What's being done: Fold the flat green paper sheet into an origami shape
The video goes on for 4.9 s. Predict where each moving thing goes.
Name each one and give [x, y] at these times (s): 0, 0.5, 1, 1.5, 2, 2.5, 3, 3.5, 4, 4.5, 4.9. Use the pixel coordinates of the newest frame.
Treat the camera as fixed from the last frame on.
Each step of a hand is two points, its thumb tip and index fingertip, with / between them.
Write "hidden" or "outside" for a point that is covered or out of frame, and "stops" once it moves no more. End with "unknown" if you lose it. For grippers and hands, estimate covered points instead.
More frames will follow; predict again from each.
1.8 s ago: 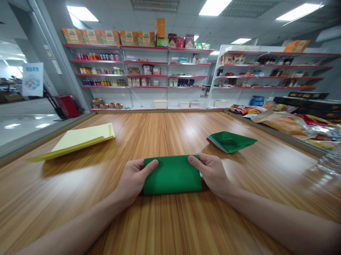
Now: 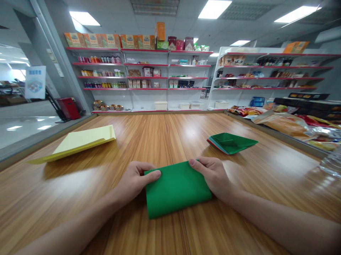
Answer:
folded green paper sheet: [177, 188] [182, 229] [179, 213] [179, 221] [176, 217] [175, 212] [172, 208] [169, 207] [169, 211] [173, 210] [175, 212]
left hand: [163, 173]/[161, 183] [177, 219]/[152, 221] [173, 196]/[148, 202] [180, 189]/[160, 206] [175, 183]/[159, 200] [170, 175]/[156, 195] [165, 173]/[154, 192] [163, 172]/[151, 191] [166, 174]/[153, 193] [166, 175]/[150, 197] [166, 178]/[146, 198]
right hand: [190, 161]/[194, 174] [179, 190]/[200, 199] [184, 178]/[184, 188] [181, 186]/[186, 198] [181, 173]/[185, 189] [184, 168]/[182, 182] [183, 168]/[185, 168] [185, 167]/[188, 170] [185, 175]/[197, 180] [184, 169]/[184, 183] [186, 170]/[185, 181]

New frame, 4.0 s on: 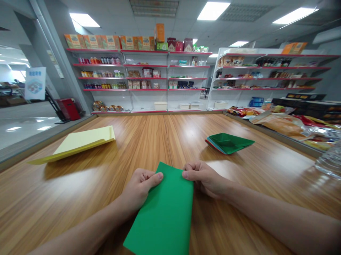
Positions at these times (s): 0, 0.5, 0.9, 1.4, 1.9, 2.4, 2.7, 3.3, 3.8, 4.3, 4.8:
folded green paper sheet: [167, 208] [171, 208] [173, 209] [173, 209] [174, 210] stops
left hand: [164, 173]/[152, 192] [164, 174]/[149, 195] [164, 176]/[145, 197] [164, 176]/[145, 196] [166, 177]/[148, 198] [166, 175]/[165, 188] [166, 172]/[161, 191] [165, 171]/[155, 193] [167, 174]/[161, 192] [166, 170]/[166, 184] [163, 169]/[158, 188]
right hand: [183, 174]/[195, 178] [182, 168]/[182, 182] [183, 169]/[183, 180] [185, 165]/[183, 181] [185, 169]/[181, 186] [185, 172]/[183, 190] [183, 173]/[187, 192] [184, 170]/[192, 191] [186, 167]/[194, 188] [184, 171]/[189, 191] [184, 172]/[188, 191]

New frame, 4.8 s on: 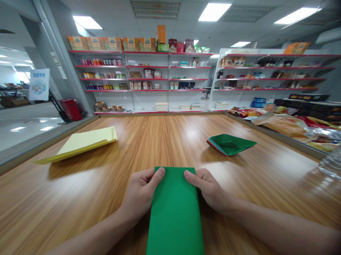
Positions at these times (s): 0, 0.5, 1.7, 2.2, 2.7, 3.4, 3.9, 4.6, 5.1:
folded green paper sheet: [175, 212] [175, 212] [176, 200] [175, 208] [175, 209] [173, 210] [173, 201] [170, 194] [170, 191]
left hand: [165, 170]/[160, 188] [167, 171]/[163, 187] [171, 176]/[172, 186] [165, 168]/[168, 175] [161, 167]/[158, 186] [161, 162]/[156, 185] [165, 170]/[160, 189] [161, 166]/[160, 183] [159, 166]/[163, 177]
right hand: [186, 173]/[190, 192] [185, 176]/[192, 195] [184, 176]/[183, 192] [183, 181]/[183, 197] [182, 183]/[186, 200] [182, 182]/[199, 198] [184, 175]/[190, 194] [183, 179]/[193, 199] [182, 183]/[191, 202]

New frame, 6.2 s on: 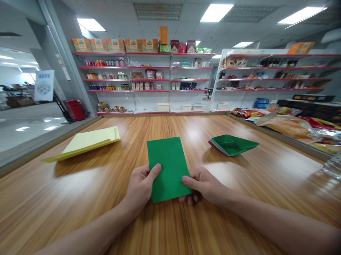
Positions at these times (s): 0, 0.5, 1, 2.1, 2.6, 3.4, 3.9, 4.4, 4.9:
folded green paper sheet: [169, 169] [174, 161] [176, 158] [172, 214] [173, 216] [172, 216] [161, 217] [157, 219] [160, 211]
left hand: [165, 166]/[166, 176] [169, 169]/[168, 187] [169, 168]/[172, 177] [172, 171]/[169, 189] [172, 169]/[164, 187] [172, 174]/[165, 189] [170, 167]/[165, 182] [163, 155]/[157, 179] [163, 154]/[156, 177]
right hand: [182, 177]/[183, 198] [185, 167]/[187, 181] [185, 166]/[188, 181] [185, 174]/[191, 191] [183, 184]/[192, 197] [182, 183]/[196, 195] [176, 185]/[192, 198] [171, 201]/[187, 221] [175, 186]/[184, 210]

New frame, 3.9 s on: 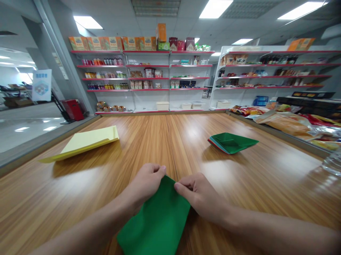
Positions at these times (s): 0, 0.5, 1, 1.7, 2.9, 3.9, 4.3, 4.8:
folded green paper sheet: [159, 217] [156, 218] [158, 211] [166, 199] [164, 194] [162, 191] [162, 193] [165, 204]
left hand: [168, 166]/[163, 181] [162, 154]/[156, 178] [162, 153]/[155, 176] [159, 155]/[156, 175] [155, 151]/[152, 172] [150, 153]/[150, 172] [151, 152]/[150, 172] [162, 158]/[159, 177]
right hand: [175, 184]/[191, 197] [169, 200]/[186, 220] [174, 185]/[183, 209] [177, 189]/[180, 210] [167, 220]/[186, 247] [173, 237]/[179, 253] [170, 226]/[179, 244] [179, 180]/[184, 214]

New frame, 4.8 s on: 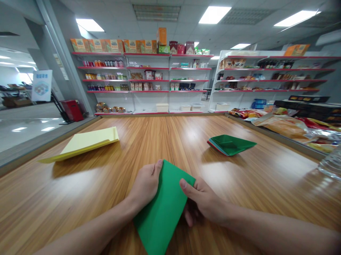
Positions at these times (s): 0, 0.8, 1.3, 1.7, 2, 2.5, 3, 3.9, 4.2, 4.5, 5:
folded green paper sheet: [165, 205] [156, 200] [156, 201] [156, 201] [156, 202] [166, 201] [172, 204] [179, 183] [179, 183] [179, 175] [172, 177]
left hand: [163, 159]/[159, 178] [159, 159]/[154, 175] [159, 159]/[155, 175] [160, 159]/[156, 175] [161, 160]/[155, 177] [168, 167]/[166, 174] [165, 163]/[169, 177] [170, 172]/[175, 174] [170, 171]/[175, 175] [176, 180]/[177, 181] [159, 154]/[161, 157]
right hand: [179, 180]/[184, 215] [177, 183]/[184, 216] [177, 184]/[185, 212] [180, 177]/[185, 209] [182, 184]/[184, 211] [182, 172]/[183, 188] [183, 170]/[181, 177] [182, 172]/[178, 173] [182, 171]/[178, 173] [184, 167]/[180, 165] [178, 178]/[174, 177]

